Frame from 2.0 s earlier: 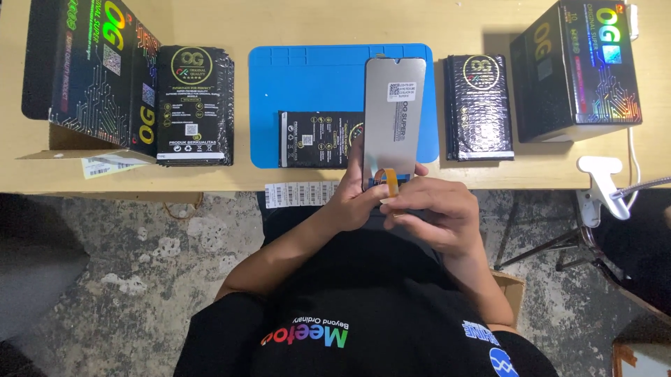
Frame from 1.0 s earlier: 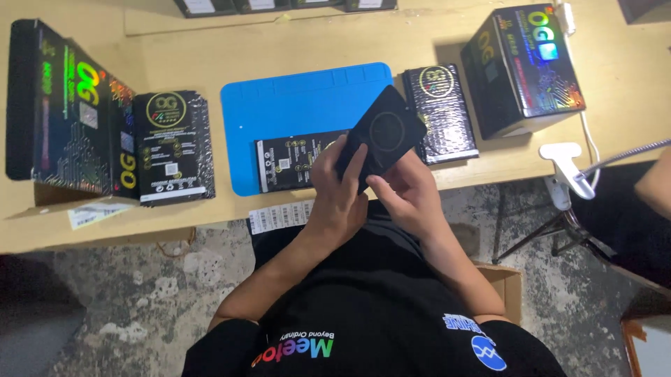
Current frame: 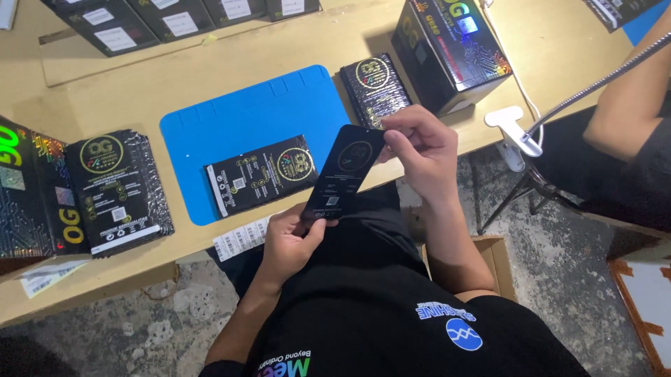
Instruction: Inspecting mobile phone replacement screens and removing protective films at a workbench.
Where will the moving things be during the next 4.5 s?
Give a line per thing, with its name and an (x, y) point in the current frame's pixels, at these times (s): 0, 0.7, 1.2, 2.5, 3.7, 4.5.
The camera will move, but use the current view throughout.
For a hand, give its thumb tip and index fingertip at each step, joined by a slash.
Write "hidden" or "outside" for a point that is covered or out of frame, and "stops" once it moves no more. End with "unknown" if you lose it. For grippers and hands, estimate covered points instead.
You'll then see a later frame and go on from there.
phone replacement screen: (344, 174) (332, 162) (264, 126) (268, 135) (277, 145) (309, 157)
clear printed protective film: (344, 174) (334, 164) (312, 180) (321, 173) (322, 185) (327, 174)
left hand: (325, 221)/(330, 209) (329, 218)/(329, 216) (277, 190)/(281, 185) (267, 186)/(281, 184) (270, 195)/(284, 192) (284, 203)/(291, 183)
right hand: (385, 133)/(380, 121) (343, 155)/(338, 157) (354, 194)/(352, 194) (382, 152)/(380, 157) (384, 178)/(383, 179) (390, 143)/(390, 150)

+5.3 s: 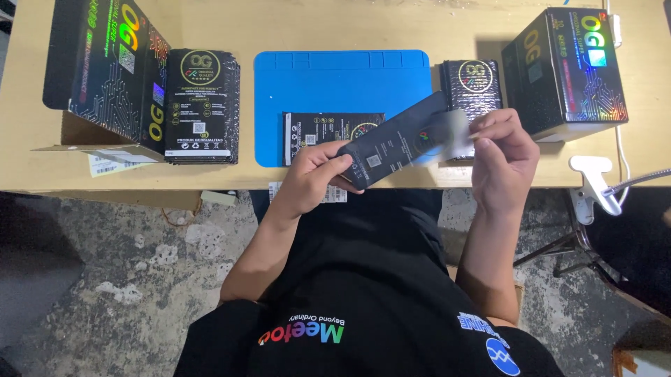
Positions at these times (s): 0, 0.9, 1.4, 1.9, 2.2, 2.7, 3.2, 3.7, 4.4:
phone replacement screen: (394, 141) (396, 163) (394, 171) (398, 167) (401, 163) (393, 157) (396, 181) (391, 149) (409, 105)
clear printed protective film: (404, 145) (398, 163) (396, 171) (400, 160) (403, 149) (399, 141) (406, 167) (397, 153) (409, 105)
left hand: (350, 159)/(368, 146) (339, 164)/(359, 156) (335, 163)/(358, 159) (347, 163)/(368, 155) (349, 159)/(370, 152) (341, 145)/(365, 142) (353, 172)/(372, 157) (338, 152)/(359, 135) (371, 158)/(371, 131)
right hand: (479, 138)/(474, 139) (471, 153)/(469, 142) (459, 187)/(461, 185) (467, 147)/(464, 147) (473, 134)/(470, 135) (471, 138)/(469, 137) (483, 140)/(479, 144) (469, 158)/(468, 156) (378, 203)/(370, 156)

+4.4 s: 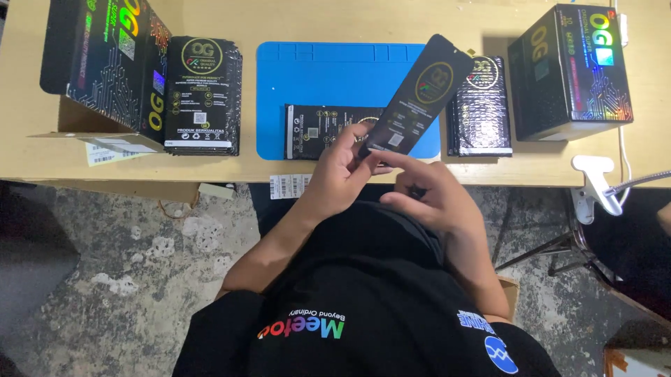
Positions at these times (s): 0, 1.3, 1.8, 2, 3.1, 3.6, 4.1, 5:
phone replacement screen: (417, 99) (404, 101) (406, 100) (402, 97) (434, 124) (427, 122) (431, 121) (388, 145)
clear printed protective film: (417, 99) (404, 101) (406, 100) (402, 97) (434, 124) (427, 122) (431, 121) (388, 145)
left hand: (376, 153)/(377, 126) (390, 155)/(381, 135) (394, 156)/(385, 134) (389, 157)/(379, 135) (400, 168)/(401, 146) (390, 156)/(399, 144) (368, 141)/(407, 136) (372, 134)/(378, 126)
right hand: (384, 198)/(376, 151) (388, 150)/(395, 140) (411, 136)/(402, 135) (431, 126)/(395, 125) (497, 118)/(436, 119) (428, 146)/(429, 119) (435, 143)/(436, 117) (398, 164)/(395, 131)

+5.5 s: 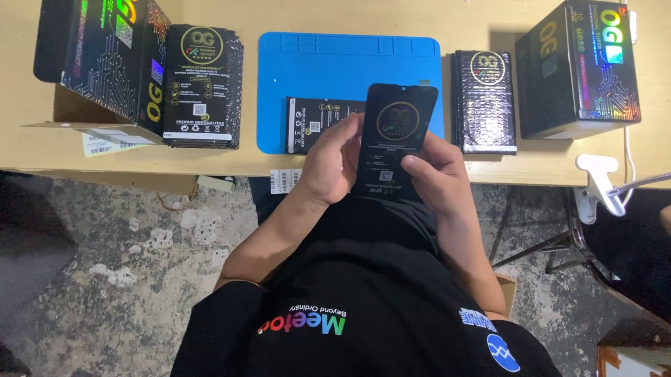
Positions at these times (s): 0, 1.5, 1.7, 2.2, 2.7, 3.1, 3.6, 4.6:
phone replacement screen: (394, 142) (424, 146) (423, 143) (408, 161) (408, 156) (430, 125) (359, 80) (345, 90)
clear printed protective film: (394, 142) (424, 146) (423, 143) (408, 161) (408, 156) (430, 125) hidden hidden
left hand: (356, 122)/(376, 117) (404, 175)/(410, 156) (405, 174)/(409, 155) (395, 126)/(404, 97) (370, 111)/(397, 81) (423, 179)/(429, 124) (364, 149)/(332, 71) (338, 161)/(318, 77)
right hand: (405, 158)/(403, 123) (454, 131)/(435, 130) (477, 128)/(430, 116) (421, 160)/(416, 132) (422, 154)/(421, 127) (453, 149)/(469, 95) (402, 200)/(391, 171) (424, 185)/(419, 163)

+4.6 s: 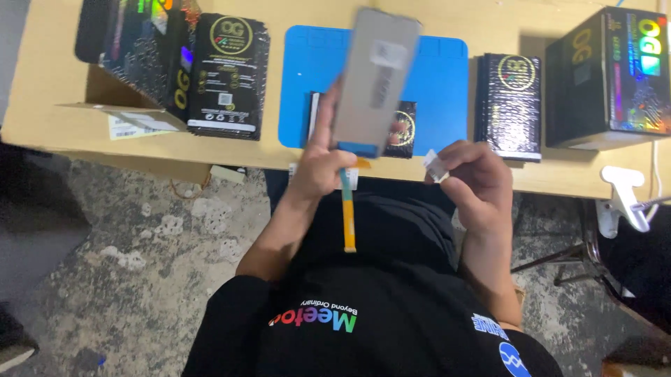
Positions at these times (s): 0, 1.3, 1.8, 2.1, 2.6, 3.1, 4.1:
phone replacement screen: (373, 84) (452, 147) (433, 125) (411, 100) (398, 73) (455, 119) (536, 125)
clear printed protective film: hidden hidden hidden hidden hidden (455, 119) (536, 125)
black bubble pouch: (362, 126) (362, 126) (362, 126) (362, 126) (362, 126) (362, 126) (396, 138)
small white barcode sticker: (435, 167) (447, 153) (416, 127) (396, 103) hidden hidden hidden
left hand: (360, 155)/(347, 69) (410, 188)/(438, 136) (393, 182)/(400, 117) (390, 150)/(388, 90) (387, 148)/(394, 89) (427, 175)/(433, 96) (399, 175)/(424, 108)
right hand: (446, 184)/(442, 162) (439, 147)/(456, 165) (443, 153)/(524, 115) (442, 158)/(467, 153) (428, 202)/(425, 103) (445, 148)/(441, 125) (510, 150)/(509, 133)

